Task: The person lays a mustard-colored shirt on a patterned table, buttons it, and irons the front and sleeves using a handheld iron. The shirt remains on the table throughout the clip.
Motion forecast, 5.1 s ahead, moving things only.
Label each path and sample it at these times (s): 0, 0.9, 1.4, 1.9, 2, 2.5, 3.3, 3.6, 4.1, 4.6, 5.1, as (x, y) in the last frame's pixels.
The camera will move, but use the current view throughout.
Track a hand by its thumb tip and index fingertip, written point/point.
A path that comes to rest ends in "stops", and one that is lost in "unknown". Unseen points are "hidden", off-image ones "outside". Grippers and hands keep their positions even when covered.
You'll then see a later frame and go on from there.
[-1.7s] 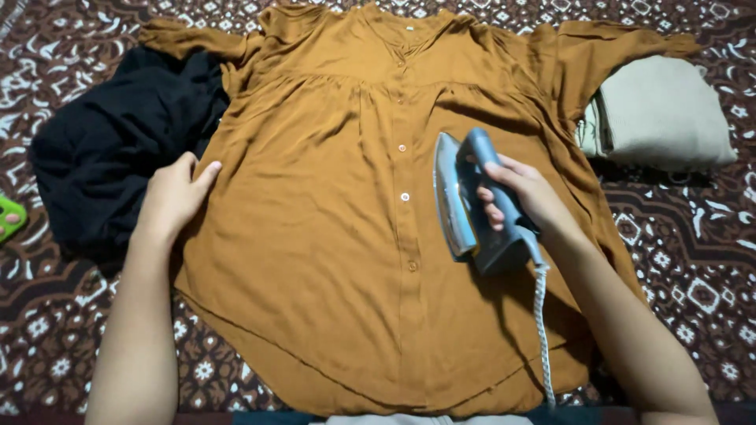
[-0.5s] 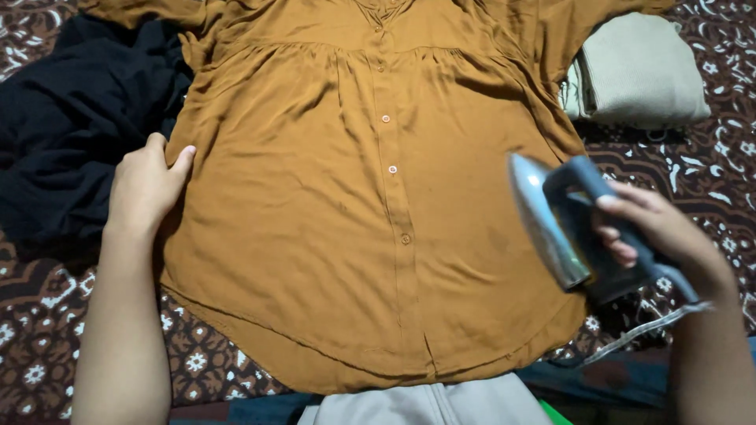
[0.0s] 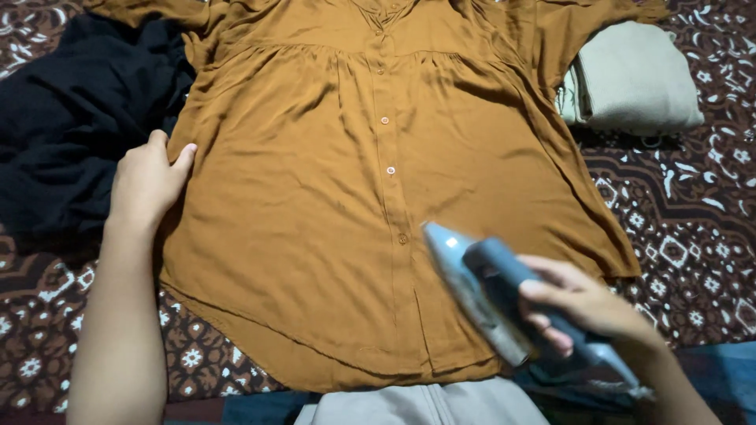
blue handheld iron: (508, 301) (502, 167) (510, 287) (496, 200) (491, 200) (500, 190) (525, 268) (512, 174) (512, 183) (504, 115) (527, 278)
left hand: (192, 147)/(164, 159) (442, 398)/(440, 385) (407, 366)/(408, 366) (428, 389)/(435, 383) (428, 393)/(430, 385) (199, 200)/(164, 190) (202, 249)/(173, 175) (164, 281)/(137, 216) (446, 375)/(477, 316) (444, 388)/(480, 341) (446, 384)/(455, 360)
right hand: (526, 289)/(497, 266) (509, 158)/(504, 128) (526, 311)/(505, 280) (510, 174)/(517, 177) (507, 185)/(506, 177) (514, 150)/(517, 159) (558, 263)/(541, 241) (535, 148)/(540, 144) (523, 157)/(526, 150) (518, 92)/(517, 85) (559, 279)/(540, 254)

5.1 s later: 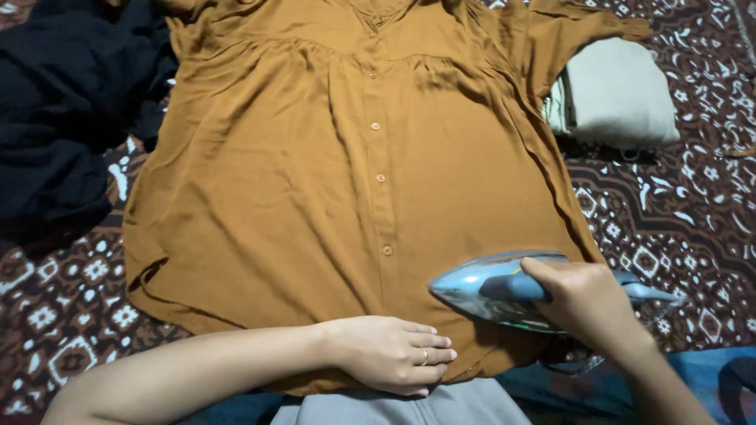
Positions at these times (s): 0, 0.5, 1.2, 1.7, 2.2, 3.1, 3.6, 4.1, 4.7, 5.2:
blue handheld iron: (510, 289) (498, 214) (483, 195) (479, 111) (494, 261) (467, 111) (493, 278) (484, 176) (486, 273) (490, 236)
left hand: (428, 394)/(437, 369) (428, 402)/(441, 375) (422, 394)/(459, 354) (421, 394)/(459, 357) (421, 390)/(455, 363) (426, 395)/(455, 367) (412, 294)/(428, 266) (399, 250)/(408, 209) (393, 244)/(410, 225) (393, 237)/(408, 220)
right hand: (541, 291)/(524, 266) (522, 191)/(524, 190) (501, 159)/(505, 172) (500, 88)/(501, 76) (516, 262)/(503, 254) (487, 93)/(487, 85) (514, 292)/(498, 273) (505, 141)/(508, 149) (505, 289)/(490, 260) (508, 219)/(513, 221)

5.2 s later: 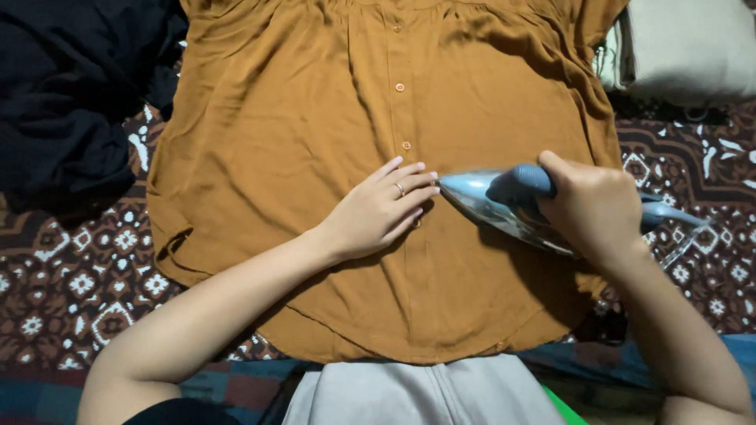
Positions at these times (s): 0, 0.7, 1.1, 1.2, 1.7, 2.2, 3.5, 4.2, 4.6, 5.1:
blue handheld iron: (526, 207) (526, 157) (507, 96) (507, 102) (506, 71) (507, 56) (534, 84) (313, 125) (296, 226) (310, 105)
left hand: (420, 208)/(436, 189) (420, 203)/(417, 149) (419, 204)/(418, 155) (419, 204)/(419, 154) (418, 206)/(421, 157) (420, 209)/(424, 159) (128, 254)/(133, 242) (131, 264)/(73, 249) (124, 274)/(82, 254) (125, 273)/(88, 256)
right hand: (547, 188)/(553, 190) (553, 123)/(553, 128) (529, 68)/(520, 57) (527, 62)/(522, 59) (519, 46)/(517, 25) (531, 20)/(531, 12) (553, 70)/(562, 41) (315, 104)/(293, 77) (312, 222)/(308, 202) (314, 85)/(318, 81)

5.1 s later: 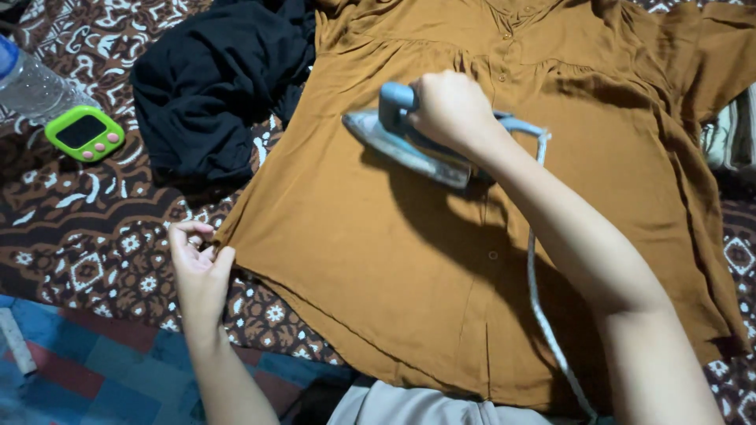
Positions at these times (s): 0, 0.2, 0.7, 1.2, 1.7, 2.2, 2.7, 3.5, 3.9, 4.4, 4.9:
blue handheld iron: (413, 136) (386, 234) (408, 149) (413, 138) (380, 256) (405, 170) (420, 128) (404, 126) (381, 234) (394, 148) (389, 127)
left hand: (228, 253)/(207, 232) (234, 242)/(208, 220) (228, 243)/(212, 221) (227, 245)/(211, 223) (228, 243)/(208, 223) (240, 172)/(231, 158) (316, 90)/(302, 78) (299, 89)/(289, 77) (301, 91)/(293, 83) (304, 111)/(292, 113) (302, 111)/(284, 113)
right hand: (422, 119)/(425, 116) (399, 234)/(394, 211) (415, 138)/(420, 133) (422, 118)/(424, 109) (386, 248)/(379, 239) (406, 162)/(409, 147) (417, 113)/(432, 88) (410, 104)/(414, 83) (394, 218)/(394, 209) (398, 139)/(405, 120) (402, 104)/(403, 102)

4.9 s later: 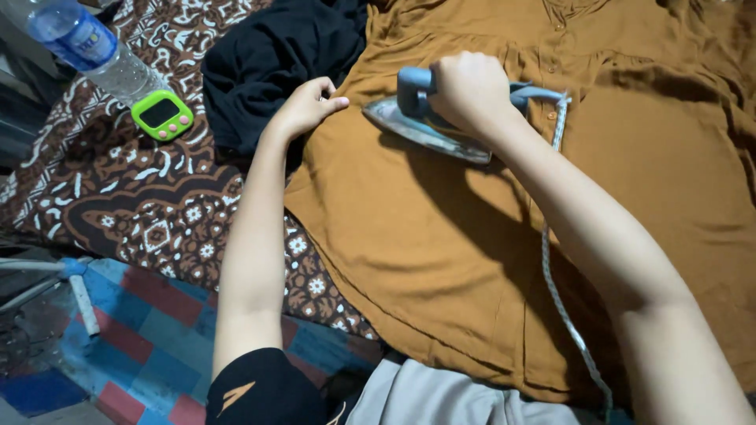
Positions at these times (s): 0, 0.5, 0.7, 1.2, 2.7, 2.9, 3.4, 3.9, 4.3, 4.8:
blue handheld iron: (431, 116) (440, 225) (458, 146) (436, 288) (458, 120) (461, 84) (468, 70) (459, 109) (462, 89) (470, 95)
left hand: (348, 101)/(332, 102) (346, 101)/(330, 103) (347, 101)/(331, 103) (346, 100)/(330, 102) (347, 102)/(331, 104) (347, 102)/(332, 106) (367, 82)/(356, 61) (378, 32)/outside (382, 30)/outside (373, 68)/(349, 40)
right hand: (446, 93)/(447, 91) (449, 196)/(449, 194) (469, 123)/(470, 118) (456, 289)/(453, 275) (471, 92)/(472, 83) (477, 55)/(479, 48) (478, 43)/(483, 35) (476, 89)/(465, 64) (470, 67)/(473, 49) (480, 67)/(487, 63)

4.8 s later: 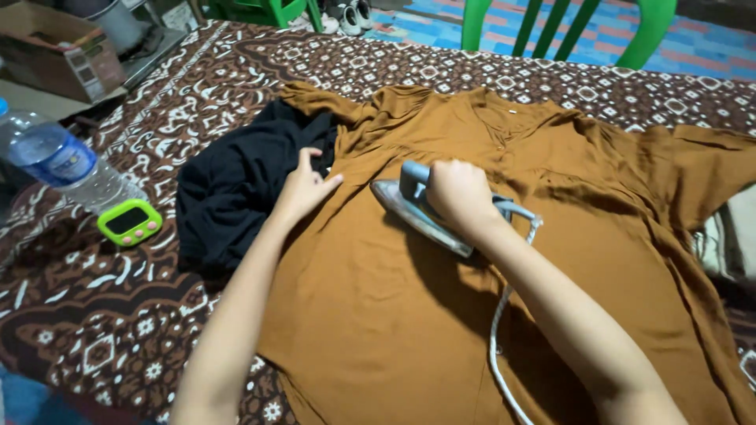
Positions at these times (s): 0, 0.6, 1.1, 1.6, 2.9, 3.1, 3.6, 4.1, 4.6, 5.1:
blue handheld iron: (428, 208) (429, 217) (417, 234) (419, 204) (370, 344) (384, 257) (389, 296) (362, 345) (443, 255) (460, 256)
left hand: (341, 180)/(320, 156) (326, 179)/(321, 159) (327, 179)/(322, 159) (335, 199)/(330, 167) (329, 195)/(326, 169) (329, 193)/(327, 168) (336, 194)/(329, 166) (327, 183)/(333, 164) stops
right hand: (435, 185)/(441, 182) (442, 194)/(443, 188) (422, 221)/(427, 209) (424, 189)/(432, 180) (386, 323)/(382, 323) (398, 233)/(400, 227) (395, 289)/(382, 269) (364, 326)/(370, 287) (450, 231)/(457, 216) (467, 235)/(472, 223)

